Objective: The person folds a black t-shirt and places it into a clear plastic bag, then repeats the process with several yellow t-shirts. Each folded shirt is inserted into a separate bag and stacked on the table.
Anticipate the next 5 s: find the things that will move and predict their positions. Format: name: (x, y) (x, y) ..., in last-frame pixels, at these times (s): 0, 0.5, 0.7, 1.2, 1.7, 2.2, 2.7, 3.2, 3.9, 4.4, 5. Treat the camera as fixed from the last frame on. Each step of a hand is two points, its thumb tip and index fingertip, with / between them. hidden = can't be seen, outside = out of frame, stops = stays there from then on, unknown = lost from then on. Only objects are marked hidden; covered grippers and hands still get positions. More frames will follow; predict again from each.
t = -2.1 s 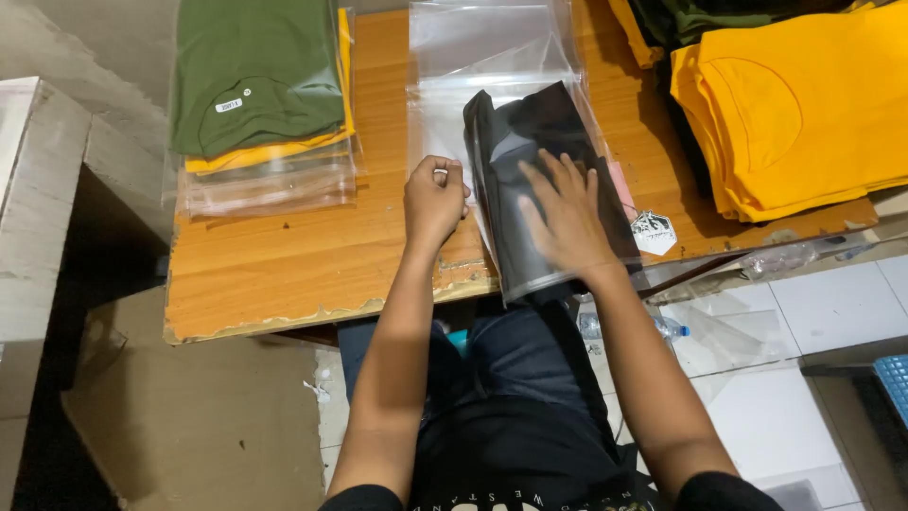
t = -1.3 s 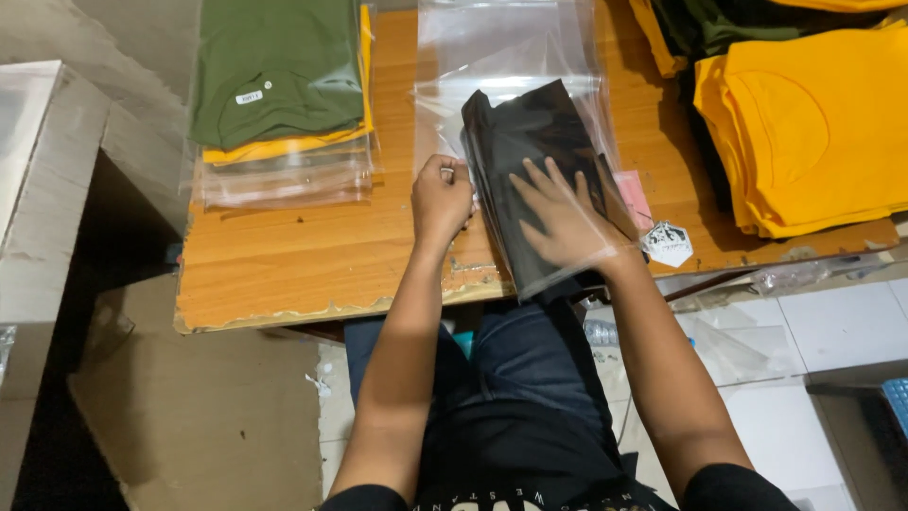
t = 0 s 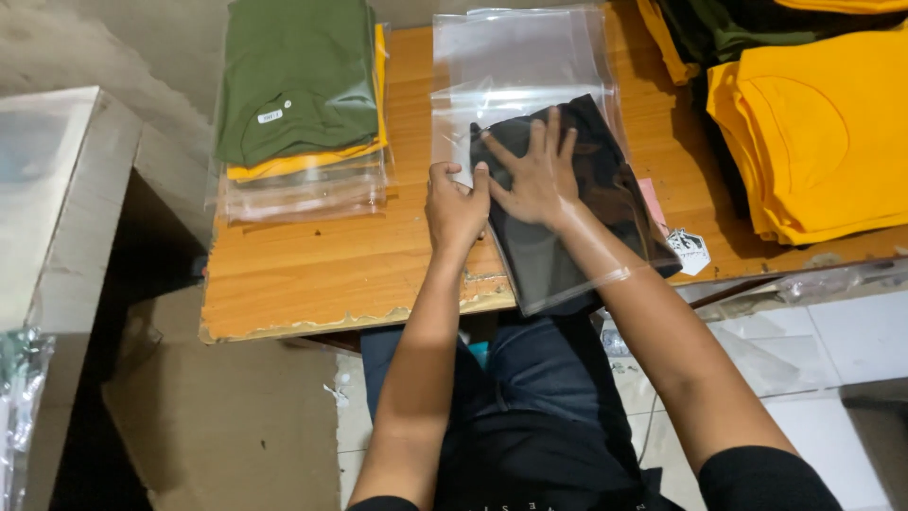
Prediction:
black t-shirt: (567, 203) (564, 201) (564, 201) (562, 210) (566, 186) (566, 190) (561, 186) (559, 187) (562, 181) (537, 224) (533, 238)
clear plastic bag with label: (559, 206) (556, 204) (556, 204) (551, 205) (546, 180) (546, 183) (545, 179) (547, 181) (556, 171) (535, 211) (534, 224)
left hand: (480, 169)/(458, 170) (461, 164)/(431, 141) (459, 167)/(421, 124) (457, 185)/(421, 135) (525, 133)/(530, 92) (539, 136)/(511, 96) (519, 146)/(501, 93) (550, 146)/(528, 84) (523, 206)/(544, 151) (470, 312)/(488, 298) (447, 307)/(463, 300)
right hand: (482, 181)/(486, 140) (478, 182)/(472, 141) (476, 190)/(464, 158) (521, 225)/(552, 173) (529, 228)/(558, 142) (520, 252)/(559, 153) (595, 263)/(645, 188) (588, 282)/(618, 186) (647, 271)/(689, 226) (606, 326)/(611, 287) (615, 301)/(613, 304)

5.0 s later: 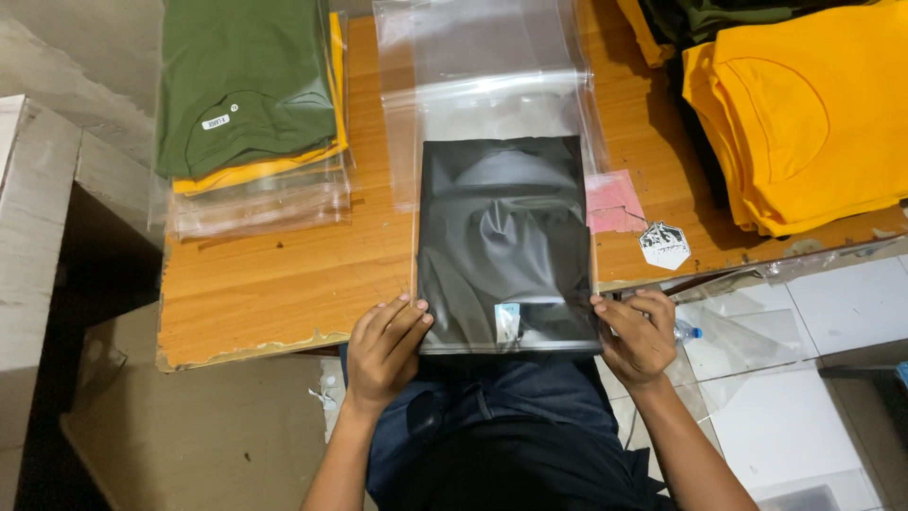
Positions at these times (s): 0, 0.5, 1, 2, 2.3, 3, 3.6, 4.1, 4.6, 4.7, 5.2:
black t-shirt: (505, 246) (501, 257) (517, 160) (508, 66) (506, 141) (508, 211) (464, 175) (242, 61) (241, 68) (238, 61) (235, 69)
clear plastic bag with label: (505, 230) (501, 240) (518, 192) (508, 88) (506, 145) (512, 234) (467, 203) (249, 88) (243, 92) (236, 87) (230, 88)
left hand: (417, 325)/(434, 316) (422, 327)/(432, 325) (327, 157)/(295, 129) outside (349, 96)/(341, 68) (459, 268)/(417, 240) (391, 194)/(376, 156) (184, 92)/(119, 99) (175, 88)/(138, 30) (227, 42)/outside outside
right hand: (593, 305)/(591, 309) (594, 310)/(591, 315) (726, 155)/(729, 143) outside (718, 68)/(706, 98) (593, 248)/(607, 220) (528, 181)/(525, 174) (324, 74)/(342, 71) (387, 231)/(368, 205) (389, 241)/(371, 223) (399, 247)/(379, 232)

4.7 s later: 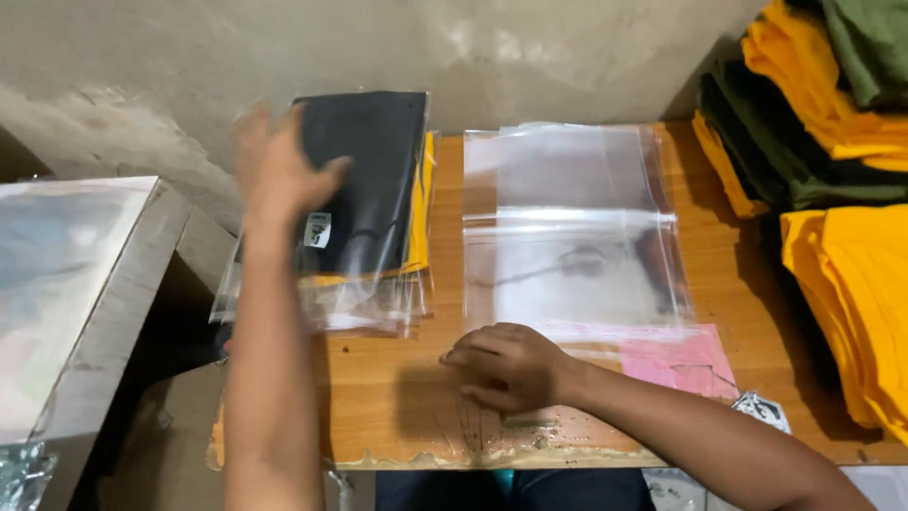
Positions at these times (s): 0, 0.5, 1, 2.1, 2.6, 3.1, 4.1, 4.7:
yellow t-shirt: (865, 305) (865, 305) (865, 305) (865, 305) (865, 305) outside outside (754, 354)
left hand: (340, 171)/(301, 111) (403, 115)/(358, 87) (414, 125)/(347, 94) (415, 124)/(350, 92) (405, 99)/(384, 76) (589, 324)/(579, 274) (866, 421)/(812, 344) (635, 434)/(631, 393)
right hand: (462, 387)/(446, 364) (470, 391)/(450, 369) (471, 377)/(454, 363) (476, 379)/(458, 364) (494, 404)/(492, 381) outside outside (854, 319)/(875, 267)

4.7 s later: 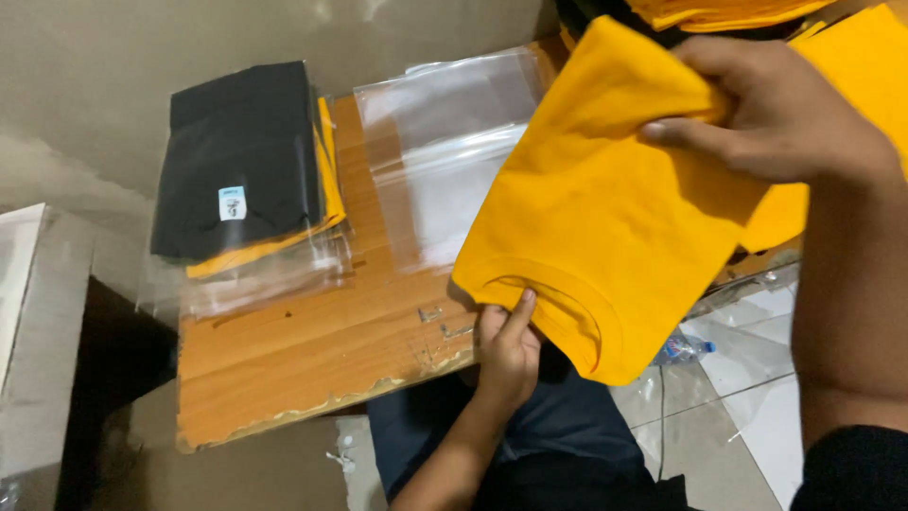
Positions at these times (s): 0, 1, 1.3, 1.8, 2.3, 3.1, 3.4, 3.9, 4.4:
yellow t-shirt: (617, 206) (499, 230) (500, 241) (501, 236) (471, 224) (506, 238) (470, 308) (537, 364) (543, 343)
left hand: (530, 291)/(526, 264) (463, 266)/(421, 249) (458, 264)/(453, 269) (462, 277)/(435, 242) (496, 280)/(456, 241) (478, 264)/(457, 235) (412, 236)/(415, 219) (513, 265)/(494, 257) (528, 240)/(494, 227)
right hand: (646, 137)/(653, 93) (558, 254)/(586, 238) (560, 260)/(577, 254) (559, 246)/(564, 227) (500, 272)/(494, 237) (542, 304)/(534, 246) (544, 371)/(518, 308) (545, 394)/(538, 291) (559, 344)/(538, 261)

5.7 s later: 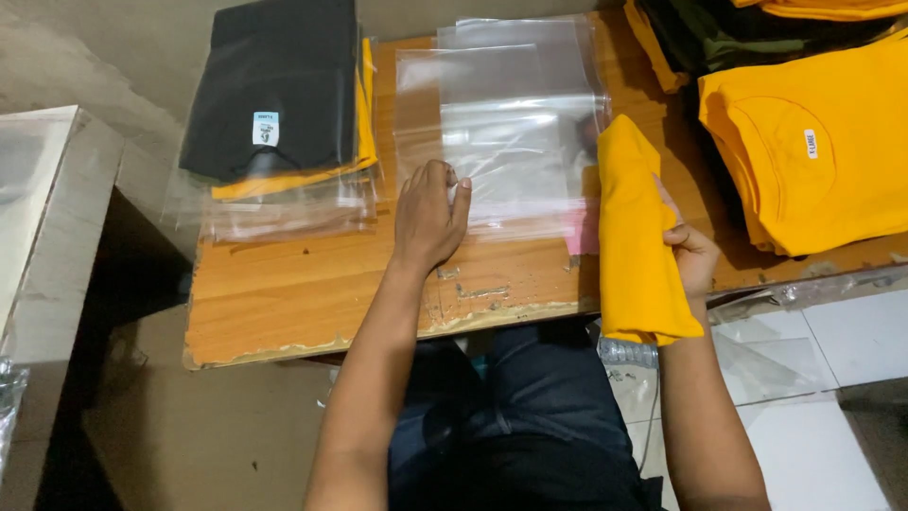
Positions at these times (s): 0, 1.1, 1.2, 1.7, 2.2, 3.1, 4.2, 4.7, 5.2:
yellow t-shirt: (638, 234) (544, 324) (555, 314) (550, 270) (543, 269) (564, 197) (548, 216) (539, 214) (552, 222)
clear plastic bag: (482, 149) (499, 152) (502, 146) (522, 137) (523, 144) (587, 221) (552, 226) stops
left hand: (463, 180)/(453, 184) (474, 202)/(446, 176) (473, 199)/(451, 176) (508, 215)/(536, 174) (498, 173)/(393, 151) (586, 328)/(494, 233) (483, 187)/(481, 196) (469, 189)/(469, 194) (454, 195)/(455, 195)
right hand: (656, 232)/(654, 176) (569, 326)/(524, 250) (578, 314)/(545, 236) (564, 278)/(562, 203) (558, 286)/(559, 193) (573, 201)/(581, 131) (551, 233)/(531, 171) (534, 236)/(523, 170) (520, 270)/(520, 229)

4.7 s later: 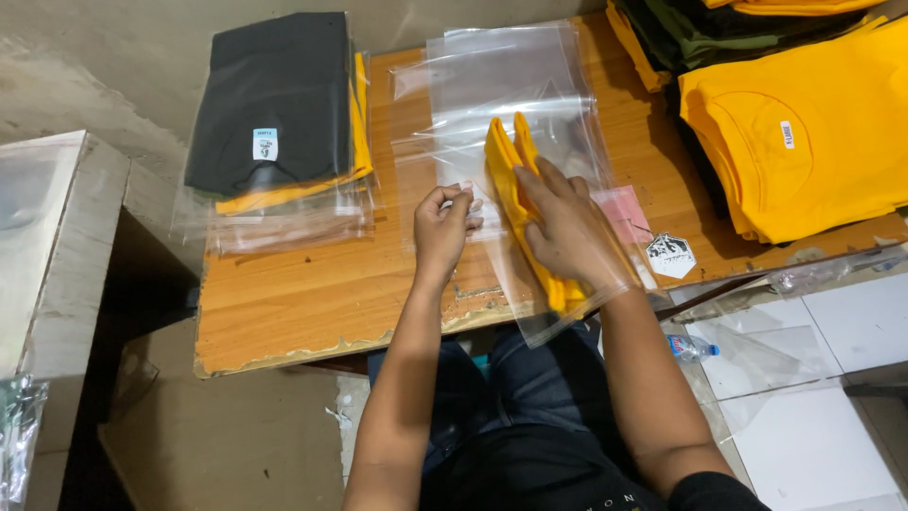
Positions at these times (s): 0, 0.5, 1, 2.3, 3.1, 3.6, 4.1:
yellow t-shirt: (536, 213) (549, 220) (551, 221) (568, 232) (565, 237) (562, 224) (568, 235)
left hand: (468, 192)/(469, 197) (455, 198)/(455, 198) (450, 201)/(452, 197) (484, 157)/(480, 147) (493, 170)/(478, 146) (473, 158)/(470, 131) (540, 368)/(543, 295)
right hand: (532, 234)/(519, 171) (521, 268)/(519, 228) (476, 202)/(477, 163) (486, 238)/(504, 177) (539, 277)/(586, 213) (525, 249)/(591, 203) (688, 308)/(708, 275)

